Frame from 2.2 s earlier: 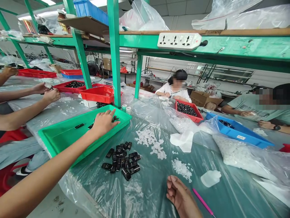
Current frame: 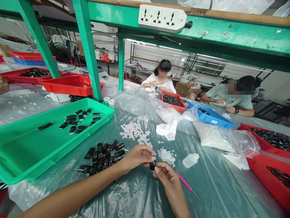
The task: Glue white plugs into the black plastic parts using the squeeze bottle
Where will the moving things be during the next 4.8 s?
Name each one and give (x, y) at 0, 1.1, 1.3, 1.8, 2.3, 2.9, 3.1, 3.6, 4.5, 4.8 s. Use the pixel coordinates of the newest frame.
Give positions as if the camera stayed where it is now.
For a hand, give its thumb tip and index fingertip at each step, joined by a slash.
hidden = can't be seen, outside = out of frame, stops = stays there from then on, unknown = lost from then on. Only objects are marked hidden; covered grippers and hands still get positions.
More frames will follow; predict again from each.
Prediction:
left hand: (157, 158)/(156, 156) (153, 159)/(158, 156) (152, 159)/(158, 156) (153, 167)/(159, 164) (152, 170)/(155, 167) (150, 170)/(150, 171) (151, 171)/(152, 171) (155, 167)/(157, 165) stops
right hand: (157, 168)/(155, 167) (157, 165)/(156, 163) (157, 166)/(155, 164) (157, 170)/(157, 162) (156, 170)/(154, 166) (153, 171)/(153, 170) (154, 172)/(154, 170) (161, 167)/(161, 168) (161, 167)/(160, 166) (160, 167)/(160, 165)

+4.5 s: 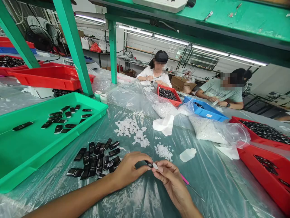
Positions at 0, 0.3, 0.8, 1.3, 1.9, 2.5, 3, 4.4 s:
left hand: (151, 167)/(154, 163) (150, 166)/(154, 163) (149, 165)/(154, 163) (153, 168)/(154, 164) (154, 168)/(156, 165) (155, 172)/(157, 169) (154, 168)/(159, 168) (155, 163)/(161, 168)
right hand: (159, 166)/(158, 165) (158, 166)/(157, 164) (157, 166)/(157, 164) (158, 166)/(158, 165) (159, 165)/(159, 164) (159, 165)/(159, 162) (157, 166)/(158, 164) (157, 165)/(154, 157)

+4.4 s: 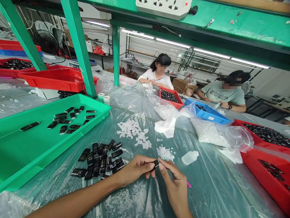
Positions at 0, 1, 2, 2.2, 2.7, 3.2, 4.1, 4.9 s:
black plastic part: (155, 165) (155, 162) (155, 162) (155, 162) (139, 136) (103, 132) (44, 125) (44, 125)
left hand: (158, 164)/(164, 170) (155, 167)/(159, 158) (155, 167)/(159, 157) (155, 167)/(159, 159) (141, 138)/(143, 133) (84, 122)/(74, 108) (105, 175)/(120, 156) (121, 209)/(131, 180)
right hand: (160, 167)/(157, 158) (161, 167)/(161, 159) (160, 166)/(160, 159) (160, 166)/(160, 159) (163, 165)/(160, 160) (157, 170)/(154, 166) (150, 179)/(144, 175) (148, 180)/(143, 176)

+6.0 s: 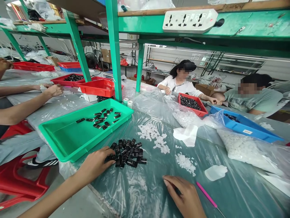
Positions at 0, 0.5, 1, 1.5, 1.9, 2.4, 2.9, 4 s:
black plastic part: (110, 158) (128, 162) (156, 176) (178, 171) (180, 164) (176, 162) (177, 164) (171, 167)
left hand: (113, 158)/(115, 155) (125, 164)/(132, 160) (154, 178)/(160, 175) (174, 166)/(186, 171) (176, 162)/(184, 156) (176, 161)/(178, 169) (177, 169)/(178, 167) (177, 174)/(177, 171)
right hand: (167, 182)/(161, 177) (167, 183)/(160, 177) (171, 179)/(167, 173) (184, 171)/(182, 165) (184, 168)/(183, 162) (179, 169)/(178, 164) (180, 169)/(179, 167) (216, 173)/(215, 169)

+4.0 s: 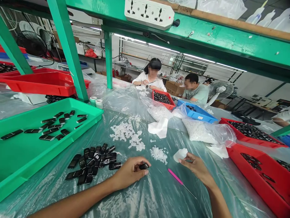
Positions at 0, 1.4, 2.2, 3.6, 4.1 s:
translucent squeeze bottle: (181, 156) (164, 163) (164, 166) stops
right hand: (181, 159)/(181, 154) (167, 158)/(162, 159) (165, 163)/(162, 162) (165, 165)/(164, 163) (164, 165)/(162, 162)

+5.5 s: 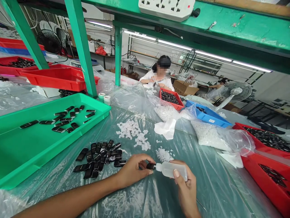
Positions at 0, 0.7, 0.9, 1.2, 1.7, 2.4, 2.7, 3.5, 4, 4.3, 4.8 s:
translucent squeeze bottle: (173, 170) (172, 173) (172, 172) (171, 173) (173, 169) (178, 162) (191, 155) (190, 163) stops
black plastic part: (151, 166) (150, 167) (150, 167) (148, 167) (149, 167) (150, 166) (151, 171) (153, 192) (151, 192) (152, 192) (153, 185)
small bunch of white plugs: (142, 142) (142, 142) (142, 142) (142, 142) (142, 142) (142, 142) (142, 142) (142, 142) (138, 141) (141, 147) (144, 151)
left hand: (155, 172)/(156, 166) (154, 174)/(157, 167) (153, 173)/(155, 168) (152, 174)/(153, 169) (154, 172)/(158, 168) (153, 171)/(157, 169) (155, 177)/(158, 173) (156, 202)/(163, 198) (154, 205)/(164, 200) (154, 204)/(164, 200) (157, 195)/(163, 190)
right hand: (174, 169)/(171, 165) (172, 172)/(171, 167) (171, 172)/(170, 167) (169, 174)/(170, 168) (175, 166)/(171, 164) (186, 161)/(177, 160) (187, 156)/(186, 149) (161, 154)/(159, 147) (137, 139)/(136, 135) (144, 147)/(140, 145) (156, 159)/(151, 152)

